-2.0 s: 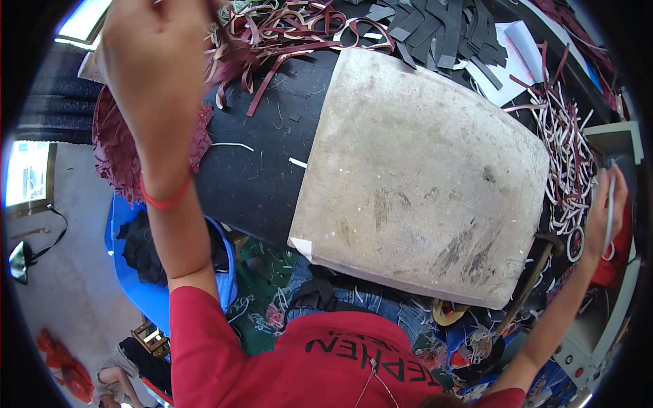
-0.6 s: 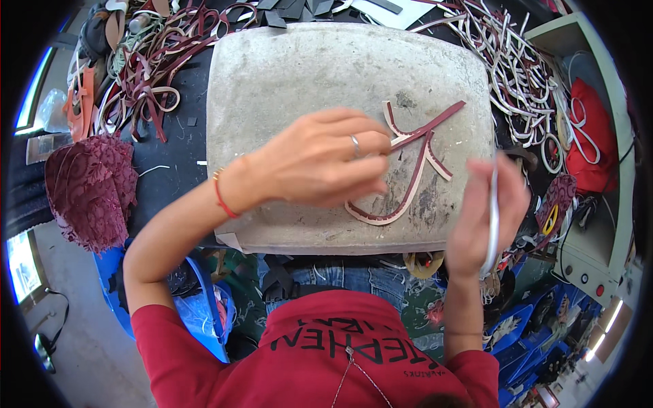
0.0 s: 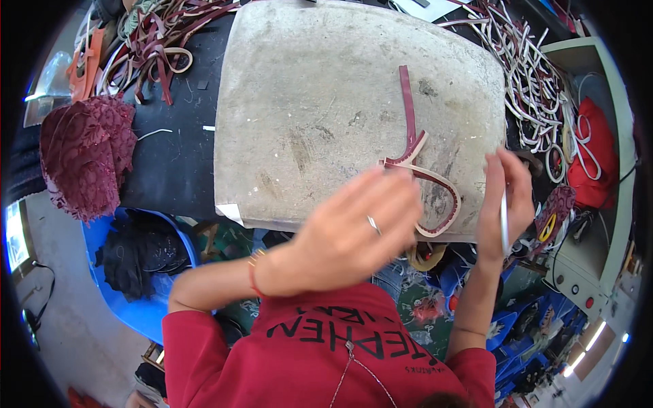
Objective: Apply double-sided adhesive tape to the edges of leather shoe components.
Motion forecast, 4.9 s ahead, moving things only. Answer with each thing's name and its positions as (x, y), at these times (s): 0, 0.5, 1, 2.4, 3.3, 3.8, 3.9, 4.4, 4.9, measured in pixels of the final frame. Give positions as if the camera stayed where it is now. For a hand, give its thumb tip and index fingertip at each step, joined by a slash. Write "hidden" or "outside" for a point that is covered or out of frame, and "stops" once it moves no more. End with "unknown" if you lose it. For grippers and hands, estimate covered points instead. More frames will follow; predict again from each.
thin white tape roll: (504, 219) (528, 228) (384, 153) (475, 235) (467, 222) (441, 245) (439, 241) (414, 252) (461, 194)
maroon branched leather strap: (447, 194) (434, 172) (431, 177) (448, 193) (400, 199) (375, 205) (374, 204) (340, 192) (338, 189)
left hand: (400, 225)/(409, 192) (332, 196)/(341, 145) (297, 183)/(303, 147) (393, 255)/(407, 187) (380, 251)/(407, 204) (361, 254)/(372, 201) (365, 254)/(380, 206) (368, 257)/(373, 202) (361, 246)/(380, 206)
right hand: (472, 174)/(488, 157) (520, 166)/(518, 152) (329, 131)/(321, 80) (441, 208)/(448, 198) (429, 202)/(433, 194) (400, 215)/(413, 204) (404, 212)/(411, 203) (387, 215)/(396, 207) (417, 181)/(421, 177)

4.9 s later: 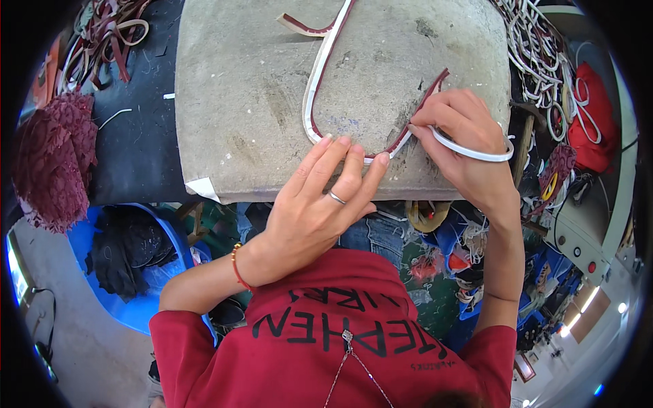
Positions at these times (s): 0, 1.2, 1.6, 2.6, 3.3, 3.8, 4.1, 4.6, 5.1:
thin white tape roll: (471, 146) (529, 165) (508, 226) (452, 251) (468, 141) (404, 106) (428, 90) (434, 159) (446, 146)
maroon branched leather strap: (326, 146) (285, 157) (338, 149) (338, 155) (340, 167) (343, 165) (343, 165) (373, 112) hidden
left hand: (358, 209)/(378, 162) (391, 201)/(409, 139) (423, 178)/(456, 154) (418, 195)/(455, 182) (281, 83)/(304, 53) (321, 127)/(330, 72) (327, 104)/(344, 52) (264, 7)/outside unknown
right hand: (419, 132)/(424, 126) (514, 115)/(515, 112) (486, 166)/(506, 134) (437, 217)/(446, 218) (413, 75)/(408, 19) (347, 49)/(348, 31) (363, 60)/(369, 55) (403, 117)/(407, 98) unknown

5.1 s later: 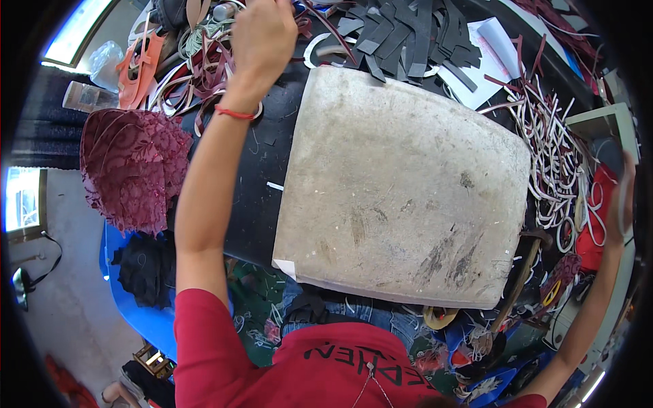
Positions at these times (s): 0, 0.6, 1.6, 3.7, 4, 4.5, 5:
thin white tape roll: (463, 270) (475, 260) (439, 282) (477, 302) (446, 311) (462, 298) (445, 306)
maroon branched leather strap: hidden (425, 249) (394, 249) (454, 272) (414, 277) (424, 275) (399, 274)
left hand: outside/(293, 1) (409, 270)/(419, 245) (334, 248)/(336, 217) (394, 302)/(424, 259) (391, 308)/(404, 266) (374, 298)/(407, 263) (386, 303)/(408, 275)

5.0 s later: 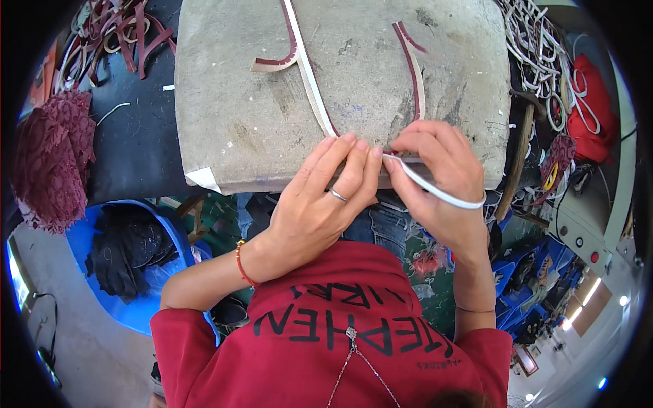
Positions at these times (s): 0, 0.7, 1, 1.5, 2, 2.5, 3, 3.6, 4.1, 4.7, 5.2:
thin white tape roll: (440, 188) (486, 263) hidden hidden hidden hidden hidden hidden hidden hidden hidden
thicker white tape roll: (556, 112) (556, 112) (556, 112) (553, 134) (494, 128) (494, 167) (495, 182) (477, 181) (470, 199) (467, 259) (446, 165)
maroon branched leather strap: (357, 150) (325, 129) (313, 120) (326, 127) (326, 127) (326, 127) (326, 127) (326, 127) (326, 127) (326, 127) (319, 128)
left hand: (357, 201)/(375, 154) (327, 189)/(339, 131) (319, 180)/(322, 118) (435, 192)/(458, 163) (474, 165)/(480, 124) (457, 177)/(467, 166) (450, 182)/(457, 179) (425, 182)/(433, 183) (431, 185)/(431, 187) (372, 228)/(376, 212) (342, 193)/(340, 144)
right hand: (395, 165)/(402, 148) (458, 265)/(448, 243) (543, 167)/(540, 167) (546, 159)/(545, 147) (498, 152)/(487, 131) (509, 163)/(504, 134) (484, 171)/(499, 151) (485, 178)/(501, 163) (435, 205)/(460, 177) (391, 226)/(411, 201) (382, 128)/(358, 90)

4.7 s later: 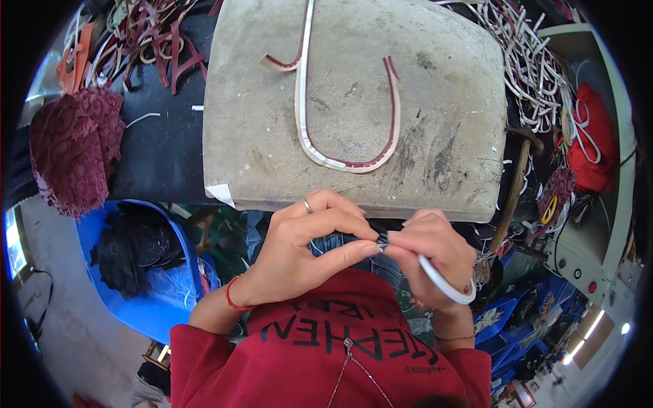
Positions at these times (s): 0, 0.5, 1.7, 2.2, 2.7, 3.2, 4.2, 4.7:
thicker white tape roll: (445, 279) (427, 197) (415, 226) (435, 236) (440, 187) (468, 143) (458, 177) (440, 151)
maroon branched leather strap: (332, 164) (327, 162) (301, 172) (299, 172) (295, 169) (291, 168) (263, 179) (259, 175)
left hand: (365, 250)/(369, 236) (343, 220)/(344, 177) (349, 234)/(348, 181) (344, 224)/(361, 185) (346, 220)/(366, 186) (351, 231)/(362, 188) (312, 229)/(327, 195) (335, 244)/(323, 218)
right hand: (382, 250)/(399, 228) (380, 165)/(362, 131) (376, 190)/(383, 172) (389, 205)/(390, 190) (393, 168)/(392, 141) (417, 132)/(420, 126) (397, 202)/(406, 182) (388, 144)/(395, 127)

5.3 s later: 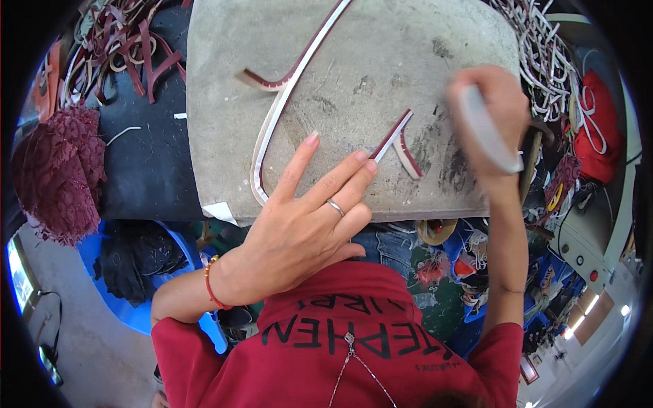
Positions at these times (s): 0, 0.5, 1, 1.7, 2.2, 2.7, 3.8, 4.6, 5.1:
thicker white tape roll: (488, 131) (524, 231) (491, 223) (515, 256) (379, 176) (405, 160) hidden (530, 167) (423, 227)
maroon branched leather strap: (262, 198) (326, 188) (319, 187) (323, 178) (354, 223) (345, 219) hidden hidden hidden
maroon branched leather strap: hidden hidden hidden hidden hidden hidden (122, 24) (348, 145) (376, 170)
left hand: (355, 252)/(343, 221) (422, 191)/(451, 161) (408, 185)/(440, 158) (410, 192)/(446, 158) (287, 197)/(278, 160) (328, 219)/(300, 152) (112, 31)/(114, 25) (351, 145)/(365, 122) (355, 79)/(415, 59)
right hand: (467, 91)/(471, 92) (494, 161)/(508, 120) (465, 169)/(481, 152) (514, 200)/(506, 183) (298, 138)/(269, 87) (331, 130)/(326, 117) unknown

